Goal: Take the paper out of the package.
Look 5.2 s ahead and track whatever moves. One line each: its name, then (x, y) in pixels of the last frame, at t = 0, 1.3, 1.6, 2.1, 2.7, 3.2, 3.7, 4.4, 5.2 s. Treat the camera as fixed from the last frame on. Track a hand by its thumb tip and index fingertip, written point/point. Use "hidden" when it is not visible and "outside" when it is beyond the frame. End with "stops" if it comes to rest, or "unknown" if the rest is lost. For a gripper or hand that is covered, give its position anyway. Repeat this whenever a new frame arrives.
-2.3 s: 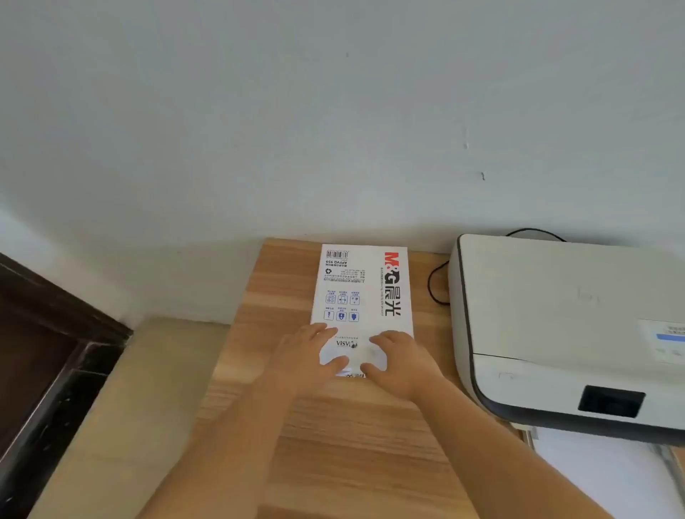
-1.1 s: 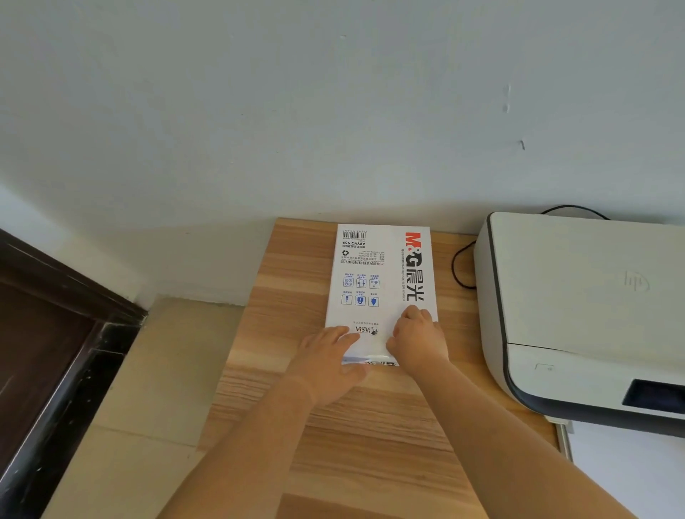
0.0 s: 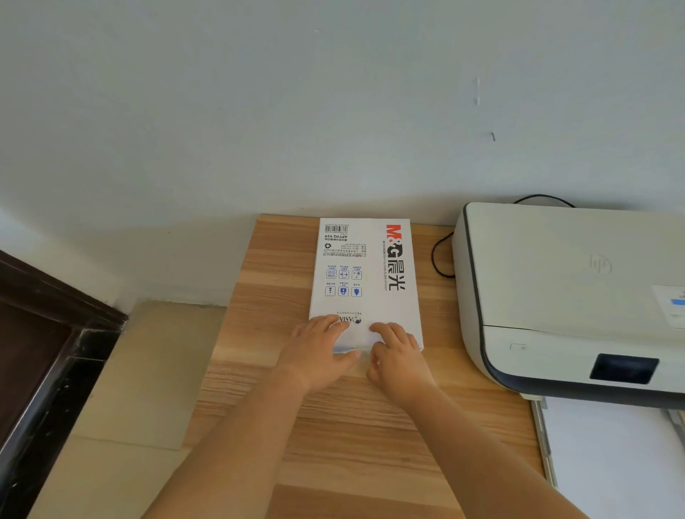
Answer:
left hand: (359, 348)/(348, 317) (363, 346)/(353, 314) (368, 347)/(358, 314) (377, 357)/(370, 321) (364, 361)/(361, 325) (372, 323)/(365, 301) (361, 352)/(356, 339) (354, 341)/(353, 335) (342, 348)/(350, 335)
right hand: (376, 369)/(380, 369) (390, 356)/(406, 311) (396, 361)/(410, 318) (414, 367)/(422, 330) (416, 360)/(421, 334) (392, 340)/(406, 317) (387, 328)/(399, 304) stops

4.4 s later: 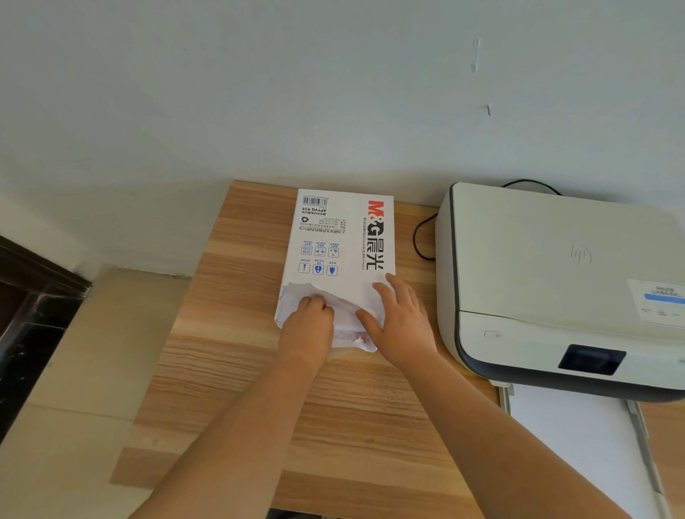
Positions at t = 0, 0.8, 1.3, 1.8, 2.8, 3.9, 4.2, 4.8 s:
white paper sheet: hidden hidden (340, 335) (337, 346) (342, 372) (333, 389) stops
left hand: (326, 321)/(325, 314) (313, 327)/(322, 314) (313, 332)/(325, 316) (310, 350)/(324, 340) (319, 376)/(319, 379) (294, 363)/(284, 346) (286, 370)/(285, 347) (288, 377)/(283, 347)
right hand: (361, 311)/(376, 286) (361, 311)/(375, 286) (362, 333)/(378, 299) (375, 341)/(389, 307) (383, 354)/(402, 334) (387, 396)/(404, 361) (380, 369)/(385, 355) (379, 383)/(386, 362)

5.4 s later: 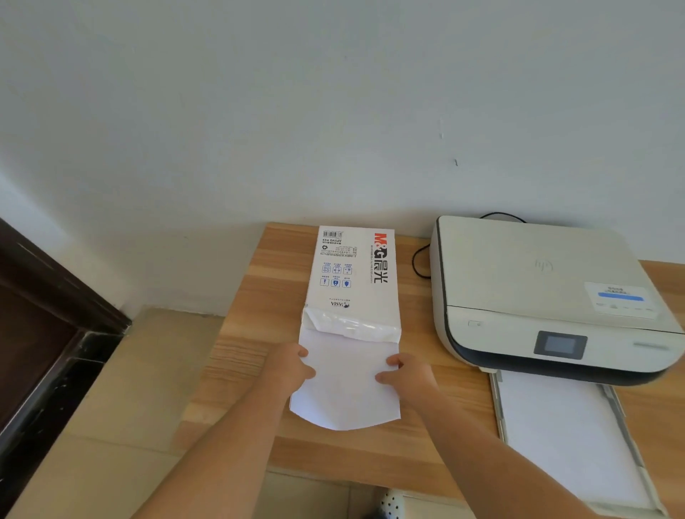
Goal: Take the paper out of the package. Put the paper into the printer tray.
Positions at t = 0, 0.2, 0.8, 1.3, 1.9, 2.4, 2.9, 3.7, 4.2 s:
white paper sheet: (347, 380) (342, 384) (338, 390) (330, 403) (361, 372) (422, 374) (566, 408) (665, 408) (668, 403)
left hand: (313, 374)/(303, 353) (309, 373)/(298, 357) (300, 348)/(283, 369) (276, 353)/(278, 377) (315, 374)/(300, 351) (370, 391)/(352, 351) (511, 428)/(480, 385) (613, 421)/(584, 383) (624, 416)/(593, 381)
right hand: (378, 377)/(388, 361) (377, 380)/(387, 369) (376, 382)/(396, 380) (381, 390)/(403, 395) (404, 404)/(431, 358) (481, 413)/(495, 364) (639, 453)/(638, 396) outside outside

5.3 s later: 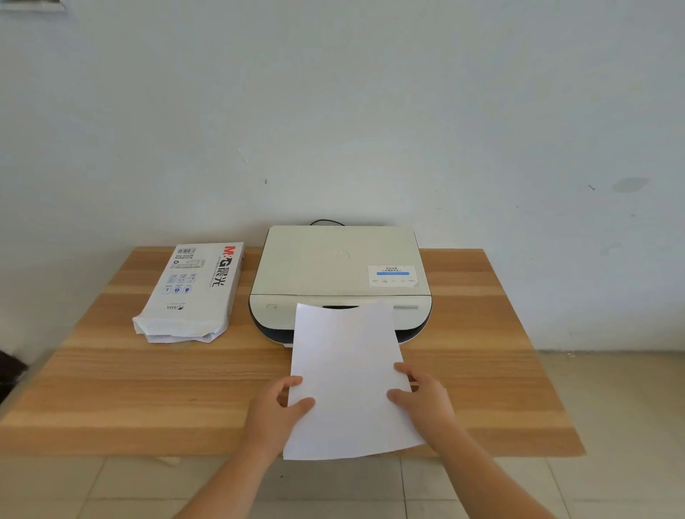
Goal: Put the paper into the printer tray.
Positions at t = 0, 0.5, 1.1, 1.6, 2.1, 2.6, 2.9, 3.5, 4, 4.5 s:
white paper sheet: (349, 380) (345, 414) (346, 426) (346, 414) (344, 400) (345, 389) stops
left hand: (312, 400)/(303, 380) (311, 433)/(302, 412) (311, 458)/(303, 438) (312, 432)/(300, 421) (301, 415)/(296, 405) (293, 404)/(297, 387) (293, 397)/(298, 379) (295, 392)/(299, 376) (308, 390)/(313, 375) (318, 407)/(328, 378)
right hand: (393, 393)/(395, 366) (387, 435)/(392, 409) (390, 463)/(394, 438) (386, 441)/(393, 421) (387, 412)/(390, 395) (385, 392)/(384, 379) (385, 384)/(384, 372) (383, 377)/(385, 366) (378, 378)/(377, 364) (367, 399)/(360, 371)

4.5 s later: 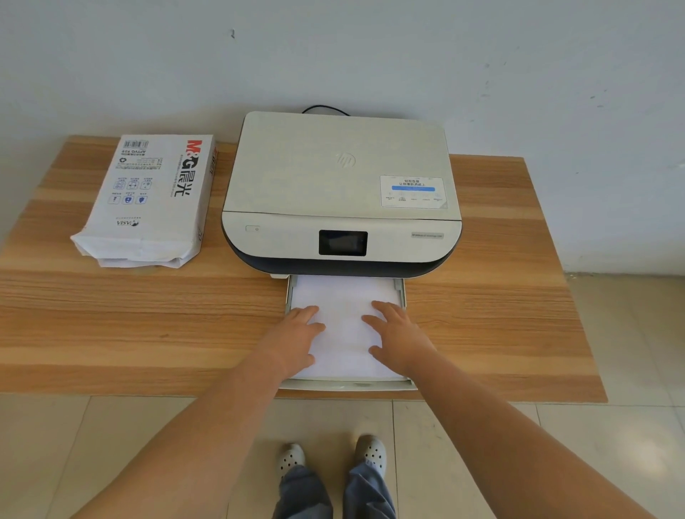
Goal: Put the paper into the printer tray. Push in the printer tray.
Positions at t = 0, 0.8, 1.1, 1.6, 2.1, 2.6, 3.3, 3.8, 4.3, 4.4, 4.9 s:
left hand: (314, 350)/(325, 316) (315, 350)/(326, 316) (316, 347)/(327, 314) (320, 354)/(332, 320) (316, 369)/(336, 332) (320, 371)/(341, 332) (321, 371)/(342, 336) (321, 370)/(343, 336) (300, 300)/(290, 309) (293, 300)/(284, 313) (290, 309)/(288, 320)
right hand: (372, 343)/(364, 310) (368, 341)/(363, 308) (365, 342)/(359, 306) (363, 356)/(356, 314) (371, 375)/(354, 331) (372, 374)/(352, 332) (372, 374)/(353, 333) (372, 373)/(353, 333) (397, 300)/(399, 305) (405, 305)/(408, 315) (407, 313)/(407, 316)

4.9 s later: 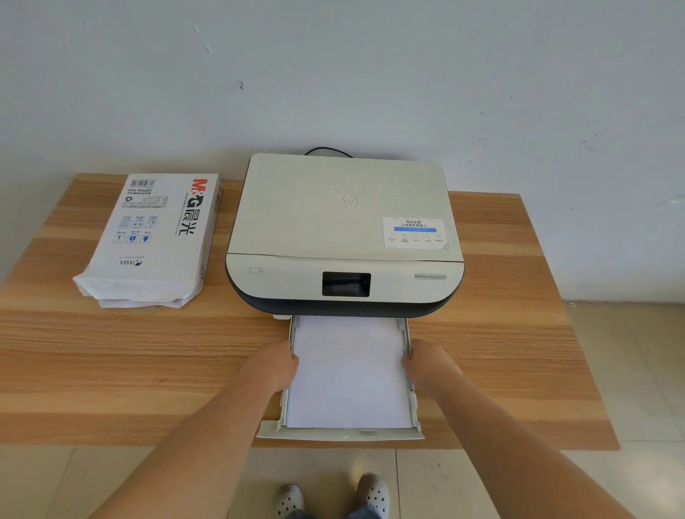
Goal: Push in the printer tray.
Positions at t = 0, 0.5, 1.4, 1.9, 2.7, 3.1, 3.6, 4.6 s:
left hand: (292, 352)/(290, 363) (293, 350)/(290, 361) (295, 349)/(292, 355) (295, 351)/(294, 360) (297, 354)/(294, 357) (317, 372)/(310, 356) (327, 448)/(318, 397) (320, 443)/(306, 414)
right hand: (411, 355)/(411, 357) (413, 357)/(409, 359) (413, 357)/(408, 359) (411, 357)/(408, 359) (418, 361)/(409, 357) (386, 374)/(392, 356) (368, 448)/(372, 386) (369, 433)/(372, 383)

